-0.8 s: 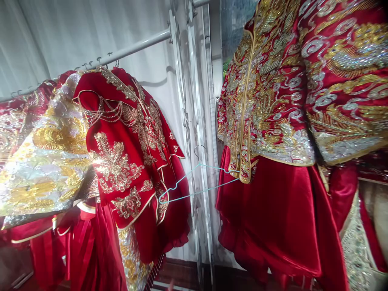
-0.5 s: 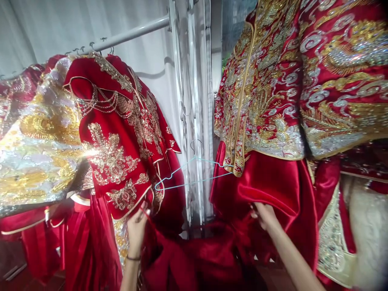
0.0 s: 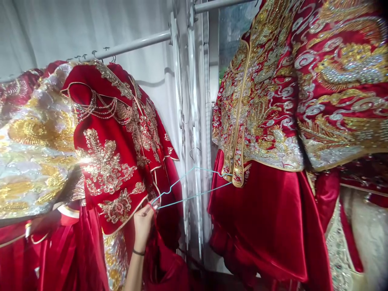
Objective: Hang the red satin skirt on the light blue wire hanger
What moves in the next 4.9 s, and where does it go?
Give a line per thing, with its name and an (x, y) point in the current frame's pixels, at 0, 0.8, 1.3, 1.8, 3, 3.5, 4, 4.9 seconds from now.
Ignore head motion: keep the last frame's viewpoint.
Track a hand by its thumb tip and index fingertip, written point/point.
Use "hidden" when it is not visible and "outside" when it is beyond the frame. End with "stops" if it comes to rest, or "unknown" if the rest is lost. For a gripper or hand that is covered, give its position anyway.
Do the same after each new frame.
red satin skirt with straps: (170, 263) (209, 257) (201, 257) (202, 264) (196, 282) (194, 271) (208, 274) (207, 290)
left hand: (157, 206)/(156, 202) (141, 195)/(141, 194) (140, 195)/(140, 194) (143, 200)/(143, 198) (150, 205)/(150, 205) (163, 191)/(160, 195) (163, 210)/(160, 208) (147, 241)/(149, 237)

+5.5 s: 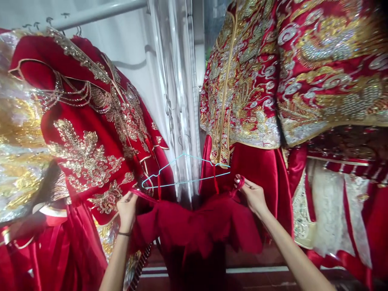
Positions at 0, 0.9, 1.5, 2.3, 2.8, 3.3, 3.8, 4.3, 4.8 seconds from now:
red satin skirt with straps: (195, 234) (198, 223) (200, 227) (190, 236) (186, 231) (199, 222) (196, 217) (196, 223) (195, 225)
left hand: (138, 191)/(138, 187) (156, 174)/(154, 176) (159, 178)/(158, 178) (141, 201)/(142, 205) (160, 174)/(159, 178) (193, 168)/(192, 170) (211, 170)/(207, 177) (207, 176)/(211, 173) (163, 172)/(159, 167)
right hand: (238, 181)/(238, 176) (236, 188)/(237, 181) (214, 164)/(211, 163) (179, 162)/(175, 163) (175, 161)/(170, 162) (227, 175)/(234, 174) (218, 160)/(218, 162) (215, 168)/(214, 160) (211, 166)/(216, 160)

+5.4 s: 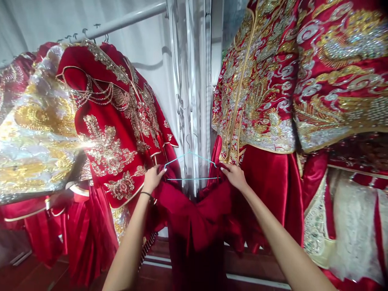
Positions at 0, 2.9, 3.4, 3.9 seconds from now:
red satin skirt with straps: (195, 226) hidden (195, 247) (195, 215)

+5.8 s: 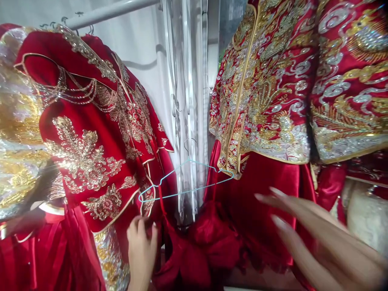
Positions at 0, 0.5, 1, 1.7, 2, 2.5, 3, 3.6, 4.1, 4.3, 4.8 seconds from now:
red satin skirt with straps: (197, 251) (202, 273) outside outside (193, 265) (192, 243) (196, 241) (197, 240) (200, 243) (202, 246) (196, 250)
left hand: (153, 223)/(151, 218) (165, 275)/(161, 274) (131, 231)/(132, 239) (143, 221)/(144, 209) (145, 207)/(147, 205) (141, 190)/(140, 195) (164, 185)/(161, 188) (162, 180)/(153, 186) (162, 182)/(161, 184) (161, 183)/(161, 184) (159, 187)/(159, 184)

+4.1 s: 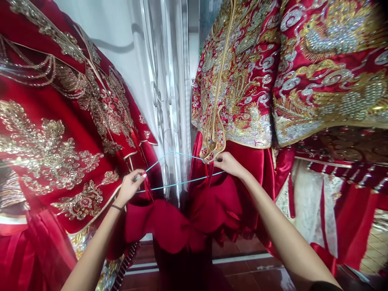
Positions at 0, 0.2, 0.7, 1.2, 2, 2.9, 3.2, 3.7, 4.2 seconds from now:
red satin skirt with straps: (184, 226) (185, 229) (181, 233) (183, 237) (171, 242) (183, 221) (189, 216) (190, 218) (180, 221)
left hand: (146, 176)/(145, 178) (145, 177)/(145, 178) (143, 181)/(143, 178) (133, 189)/(135, 177) (118, 196)/(123, 197) (173, 177)/(173, 175) (202, 170)/(202, 167) (196, 177)/(198, 180) unknown
right hand: (207, 162)/(207, 164) (203, 162)/(199, 161) (206, 161)/(204, 161) (204, 168)/(201, 170) (141, 186)/(144, 187) (211, 167)/(214, 170) (214, 174)/(214, 180) (201, 161)/(200, 163) (199, 173)/(204, 163)

